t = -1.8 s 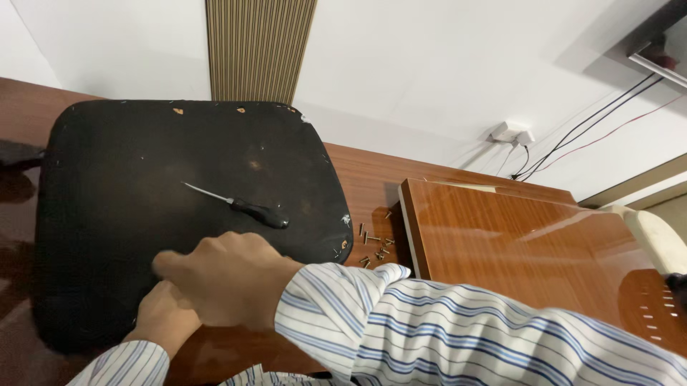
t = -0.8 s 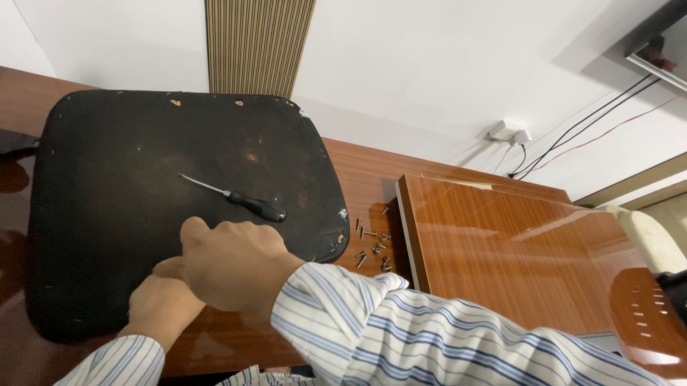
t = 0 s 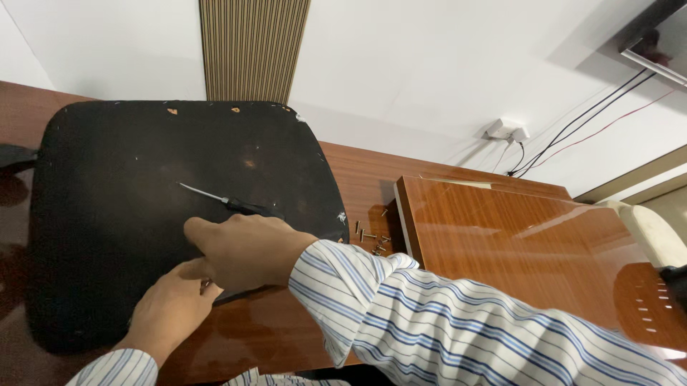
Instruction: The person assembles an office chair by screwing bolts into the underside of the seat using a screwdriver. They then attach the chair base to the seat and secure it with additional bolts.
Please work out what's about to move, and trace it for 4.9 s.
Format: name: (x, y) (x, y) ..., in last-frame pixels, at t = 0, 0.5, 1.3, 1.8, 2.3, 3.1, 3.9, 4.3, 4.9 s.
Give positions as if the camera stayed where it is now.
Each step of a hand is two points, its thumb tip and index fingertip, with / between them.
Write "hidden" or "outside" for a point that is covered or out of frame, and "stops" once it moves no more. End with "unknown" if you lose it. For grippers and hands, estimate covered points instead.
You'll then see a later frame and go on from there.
black-handled flat screwdriver: (233, 205) (233, 205) (233, 205) (233, 205) (233, 209) (256, 207) (247, 292) (247, 287) (241, 285)
red-handled screwdriver: (205, 284) hidden hidden (225, 259) (142, 280) (151, 249) (126, 246) stops
left hand: (222, 282)/(208, 298) (219, 270)/(216, 276) (228, 271)/(233, 261) (196, 267)/(183, 251) (155, 278)/(149, 261) (157, 261)/(140, 236) (232, 279)/(239, 286) (235, 276)/(243, 286) (229, 272)/(239, 283)
right hand: (185, 271)/(213, 264) (205, 278)/(212, 269) (221, 269)/(240, 256) (245, 260)/(256, 227) (261, 247)/(257, 219) (274, 228)/(276, 214) (274, 335)/(263, 299) (275, 325)/(259, 290) (266, 317)/(254, 287)

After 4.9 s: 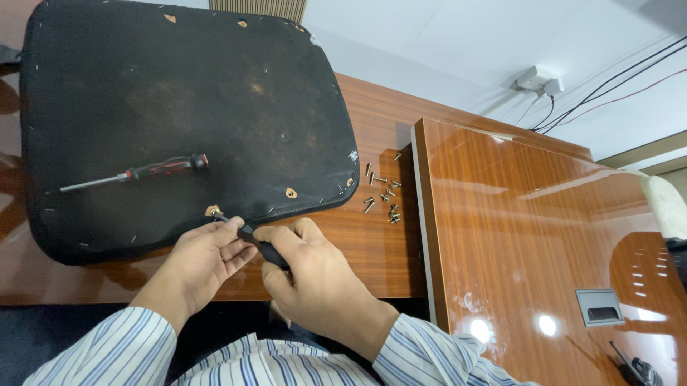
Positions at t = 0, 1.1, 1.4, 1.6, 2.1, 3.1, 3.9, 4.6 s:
black-handled flat screwdriver: (249, 234) (212, 194) (208, 179) (205, 200) (199, 200) hidden (235, 197) (237, 198)
left hand: (236, 218)/(246, 230) (230, 211)/(233, 209) (219, 210)/(219, 214) (219, 213)/(212, 207) (221, 225)/(219, 227) (210, 226)/(208, 233) (257, 243)/(213, 193) (239, 240)/(219, 200)
right hand: (275, 271)/(263, 238) (219, 211)/(219, 190) (196, 198)/(228, 182) (183, 198)/(200, 182) (178, 220)/(185, 208) (185, 206)/(192, 197) (241, 203)/(250, 177) (224, 210)/(250, 194)

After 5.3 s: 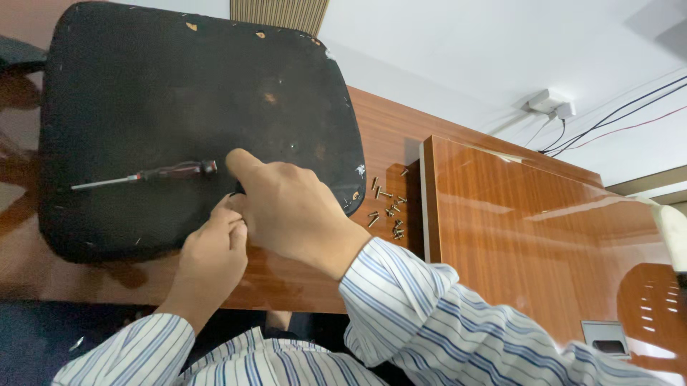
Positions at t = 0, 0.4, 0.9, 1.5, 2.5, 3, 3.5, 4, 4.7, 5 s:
black-handled flat screwdriver: (238, 190) (218, 202) (228, 194) (245, 181) (227, 129) stops
red-handled screwdriver: (145, 175) (145, 175) (145, 175) (122, 190) (228, 200) (272, 192) (273, 195) (268, 195) (260, 192) (256, 188)
left hand: (241, 225)/(238, 216) (223, 211)/(218, 211) (231, 215)/(219, 228) (203, 211)/(198, 189) (226, 217)/(225, 192) (198, 231)/(204, 206) (250, 234)/(243, 203) stops
right hand: (226, 201)/(250, 187) (216, 214)/(209, 190) (203, 199)/(230, 187) (262, 179)/(246, 167) (231, 209)/(241, 175) (279, 196)/(286, 174) (281, 204)/(282, 181) (279, 209)/(274, 185) (276, 205)/(269, 181) (263, 203)/(256, 179)

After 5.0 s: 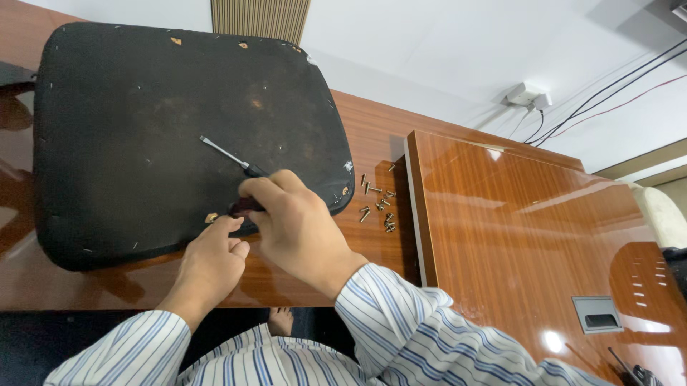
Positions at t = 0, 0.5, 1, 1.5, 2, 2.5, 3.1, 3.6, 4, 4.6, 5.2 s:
red-handled screwdriver: (243, 207) (226, 211) (207, 215) (211, 206) (201, 196) (205, 205) (214, 210) (218, 182) (217, 185) (212, 195) (215, 182)
left hand: (243, 245)/(237, 222) (214, 215)/(212, 210) (228, 217)/(222, 226) (227, 212)/(227, 219) (226, 205)/(228, 203) (231, 210)/(222, 222) (244, 219)/(235, 227) (225, 202)/(230, 215) (225, 197)/(226, 217) (232, 199)/(232, 204) (231, 204)/(224, 216)
right hand: (255, 217)/(246, 193) (199, 207)/(208, 182) (217, 228)/(182, 214) (216, 221)/(217, 202) (203, 183)/(233, 189) (213, 195)/(236, 192) (216, 197)/(244, 196) (210, 195)/(235, 187) (209, 200)/(212, 177) (211, 184)/(243, 182) (209, 198)/(235, 190)

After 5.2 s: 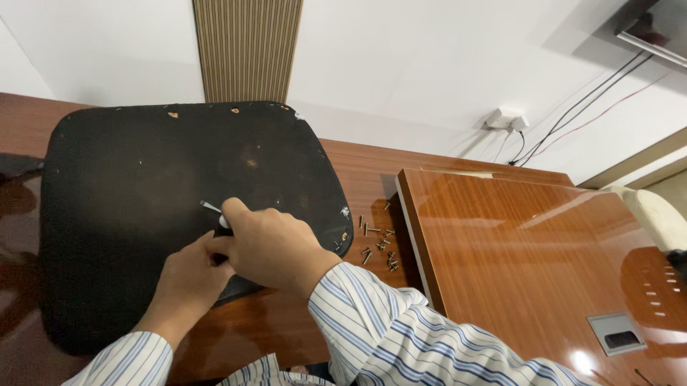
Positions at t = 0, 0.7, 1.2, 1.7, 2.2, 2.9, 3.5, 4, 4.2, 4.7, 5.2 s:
red-handled screwdriver: (222, 235) (221, 239) (215, 240) (219, 243) (222, 244) (216, 250) (222, 230) (215, 253) (225, 252) (222, 257) (225, 249)
left hand: (238, 253)/(232, 265) (236, 250)/(229, 262) (239, 252)/(230, 263) (239, 251)/(234, 254) (240, 249)/(232, 243) (227, 254)/(229, 258) (235, 256)/(233, 257) (238, 256)/(237, 247) (244, 262)/(240, 247) (246, 267)/(242, 268) (234, 260)/(230, 275)
right hand: (218, 250)/(241, 240) (221, 249)/(209, 227) (212, 241)/(199, 227) (217, 252)/(207, 243) (233, 246)/(223, 237) (213, 247)/(207, 249) (217, 242)/(213, 224) (216, 239)/(233, 211) (224, 232)/(244, 232) (222, 241)/(248, 243) (218, 257)/(231, 246)

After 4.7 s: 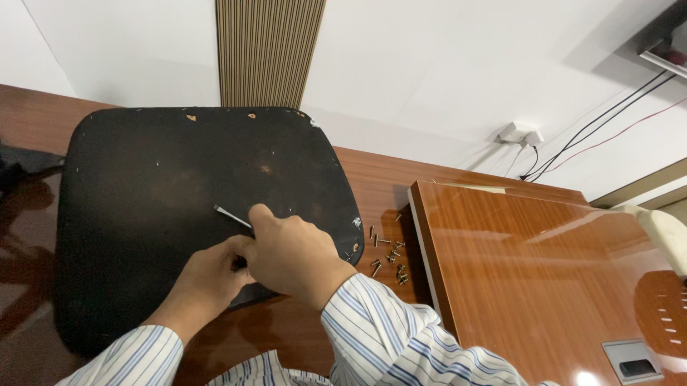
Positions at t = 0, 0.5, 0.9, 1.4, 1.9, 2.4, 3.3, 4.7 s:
red-handled screwdriver: (239, 262) (242, 253) (245, 247) (248, 239) (245, 243) (235, 249) (238, 263) (243, 249)
left hand: (262, 272)/(258, 273) (250, 265)/(245, 280) (253, 266)/(248, 279) (255, 258)/(254, 261) (262, 262)/(254, 275) (249, 267)/(248, 281) (252, 259)/(253, 262) (258, 255)/(254, 258)
right hand: (241, 246)/(265, 248) (238, 262)/(250, 251) (228, 262)/(242, 234) (237, 250)/(264, 241) (230, 258)/(239, 223) (224, 264)/(226, 232) (252, 264)/(233, 264) (229, 254)/(219, 237)

